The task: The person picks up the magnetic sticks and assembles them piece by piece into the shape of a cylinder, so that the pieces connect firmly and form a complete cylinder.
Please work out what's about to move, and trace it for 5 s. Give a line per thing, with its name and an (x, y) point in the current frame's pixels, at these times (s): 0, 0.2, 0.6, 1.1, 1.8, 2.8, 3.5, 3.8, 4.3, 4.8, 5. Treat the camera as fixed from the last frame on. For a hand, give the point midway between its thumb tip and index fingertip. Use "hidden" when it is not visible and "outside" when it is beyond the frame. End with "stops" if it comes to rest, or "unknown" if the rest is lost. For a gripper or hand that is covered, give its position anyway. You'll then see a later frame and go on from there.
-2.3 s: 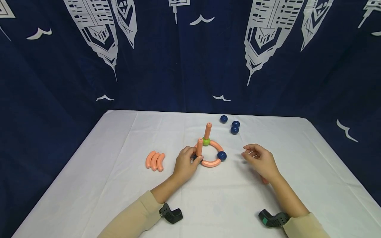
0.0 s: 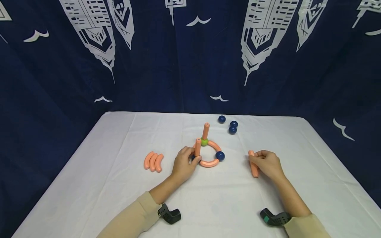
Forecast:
straight peach magnetic stick: (254, 164) (248, 160) (236, 151) (226, 142) (222, 142) (221, 144) (220, 146) (218, 148) (213, 152) (208, 153) (206, 153)
left hand: (204, 154) (204, 154) (203, 154) (203, 154) (203, 154) (203, 154) (201, 152) (199, 150) (194, 151) (196, 150) (197, 149)
right hand: (255, 157) (251, 153) (240, 145) (233, 137) (228, 140) (223, 152) (221, 155) (220, 158) (215, 163) (211, 165) (211, 164)

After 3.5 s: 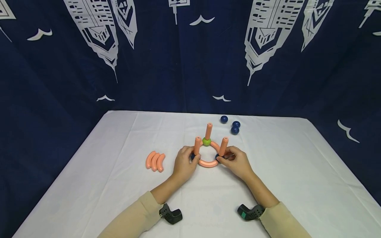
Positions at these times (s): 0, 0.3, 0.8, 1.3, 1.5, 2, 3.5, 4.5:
straight peach magnetic stick: (223, 147) (221, 149) (216, 154) (211, 154) (209, 154) (210, 153) (199, 148) (199, 148)
right hand: (223, 156) (222, 158) (217, 164) (213, 165) (213, 165) (226, 150) (221, 147) (242, 129)

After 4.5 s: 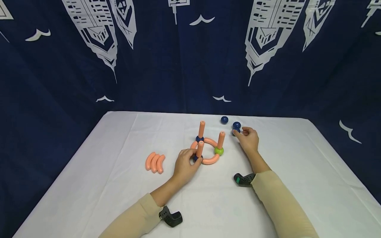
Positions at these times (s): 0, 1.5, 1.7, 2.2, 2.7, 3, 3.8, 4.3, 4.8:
blue magnetic ball: (236, 132) (230, 127) (227, 127) (215, 131) (206, 134) (203, 136) stops
right hand: (243, 130) (234, 127) (230, 128) (219, 131) (209, 134) (206, 136) (204, 138) (217, 130) (224, 137)

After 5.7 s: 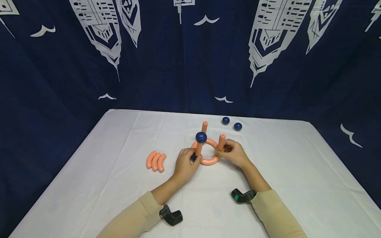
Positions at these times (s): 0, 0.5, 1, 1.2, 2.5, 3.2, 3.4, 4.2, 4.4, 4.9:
straight peach magnetic stick: (199, 149) (195, 146) (189, 141) (187, 139) (190, 130) stops
blue magnetic ball: (201, 138) (196, 134) (189, 129) (187, 127) (190, 119) (189, 119) (190, 120) stops
left hand: (204, 154) (199, 149) (192, 149) (192, 149) (206, 153) (207, 154) stops
right hand: (221, 150) (219, 154) (214, 160) (212, 160) (206, 155) (226, 144) (236, 137) (244, 128) stops

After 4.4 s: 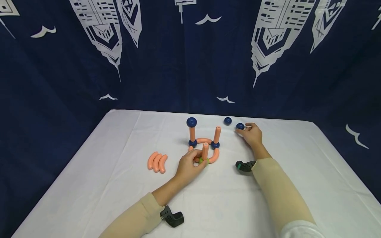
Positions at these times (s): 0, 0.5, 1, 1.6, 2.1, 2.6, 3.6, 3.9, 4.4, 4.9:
blue magnetic ball: (240, 127) (244, 127) (245, 127) (242, 128) (234, 128) (216, 135) (206, 141) (206, 142) (207, 141) (203, 138)
right hand: (246, 127) (249, 127) (249, 127) (245, 128) (236, 128) (220, 135) (218, 144) (225, 144) (218, 144) (221, 146)

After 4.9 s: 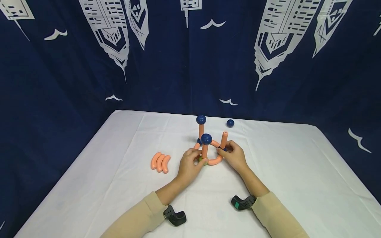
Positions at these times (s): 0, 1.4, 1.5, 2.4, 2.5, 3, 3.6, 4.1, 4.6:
curved peach magnetic stick: (164, 164) (164, 164) (164, 164) (172, 158) (172, 158) (177, 149) (193, 125) (195, 125) (197, 126)
left hand: (211, 157) (201, 155) (194, 155) (174, 161) (176, 160) (185, 142) (203, 120) (206, 121) (206, 122)

